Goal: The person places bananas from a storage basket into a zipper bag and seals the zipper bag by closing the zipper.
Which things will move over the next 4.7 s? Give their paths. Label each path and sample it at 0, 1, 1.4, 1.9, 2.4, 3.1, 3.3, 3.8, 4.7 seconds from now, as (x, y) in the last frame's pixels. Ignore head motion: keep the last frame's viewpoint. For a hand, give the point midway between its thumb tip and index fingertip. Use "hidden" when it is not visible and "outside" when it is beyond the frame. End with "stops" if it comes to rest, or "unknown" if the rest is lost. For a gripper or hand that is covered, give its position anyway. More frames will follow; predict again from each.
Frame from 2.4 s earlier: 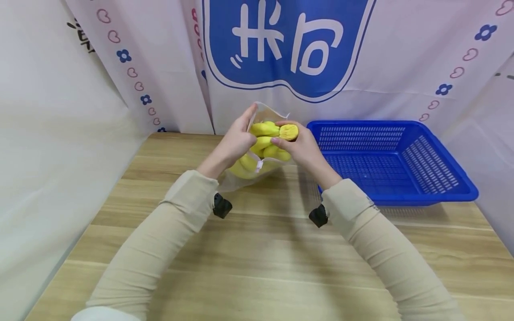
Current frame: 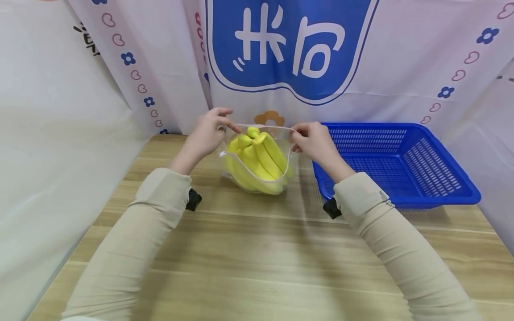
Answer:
clear zipper bag: (258, 160) (264, 156) (264, 155) (264, 152) stops
yellow banana bunch: (239, 155) (249, 145) (252, 143) (252, 140) (255, 136) (256, 133) (259, 133) (257, 131) hidden
left hand: (223, 132) (231, 133) (235, 133) (234, 140) (233, 149) (235, 147) (235, 149) (237, 141) (234, 138)
right hand: (283, 134) (277, 130) (265, 134) (258, 130) (254, 133) (247, 139) (248, 147) (249, 147) (237, 134)

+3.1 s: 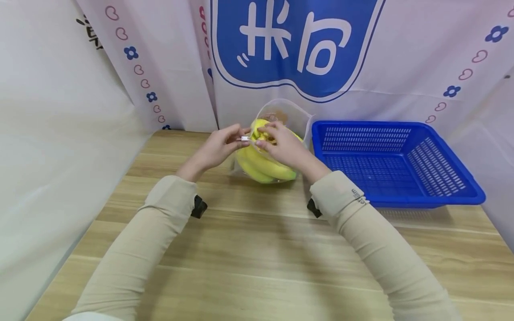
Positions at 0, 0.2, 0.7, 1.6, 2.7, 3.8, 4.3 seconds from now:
clear zipper bag: (271, 145) (271, 146) (271, 146) (269, 147) (268, 148) (268, 152) (268, 157)
left hand: (239, 144) (239, 146) (240, 138) (237, 135) (239, 135) (238, 135) (243, 129)
right hand: (251, 136) (252, 144) (252, 145) (241, 131) (241, 134) (244, 136) (248, 131)

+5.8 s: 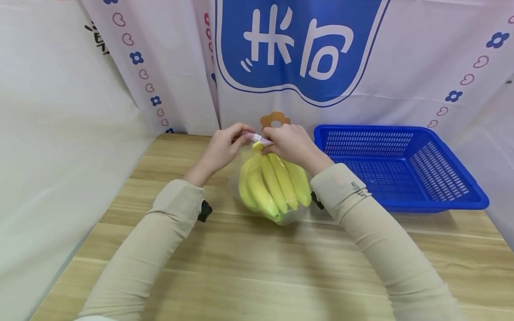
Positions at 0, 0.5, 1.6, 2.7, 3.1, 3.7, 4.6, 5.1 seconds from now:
clear zipper bag: (273, 179) (272, 180) (268, 176) (266, 176) (262, 175) (262, 177) (259, 178) (256, 177)
yellow banana bunch: (273, 182) (272, 182) (268, 179) (266, 179) (262, 179) (262, 179) (259, 180) (256, 180)
left hand: (246, 136) (246, 136) (245, 131) (246, 135) (239, 136) (238, 136) (238, 138) (233, 138)
right hand: (256, 149) (249, 138) (249, 134) (247, 136) (240, 135) (243, 138) stops

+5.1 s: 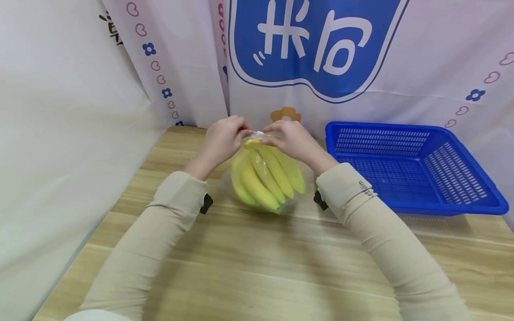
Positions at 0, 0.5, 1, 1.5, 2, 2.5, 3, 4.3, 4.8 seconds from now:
clear zipper bag: (266, 173) (266, 172) (265, 172) (263, 173) (262, 173) (259, 172) (253, 168) (245, 171) (244, 163)
yellow banana bunch: (266, 176) (266, 175) (265, 175) (263, 174) (262, 174) (259, 174) (251, 170) (245, 174) (246, 167)
left hand: (245, 132) (247, 137) (246, 133) (239, 134) (240, 136) (235, 135) (221, 131) (216, 143) (214, 144)
right hand: (256, 136) (253, 137) (250, 134) (259, 139) (261, 139) (268, 143) (284, 144) (264, 158) (261, 157)

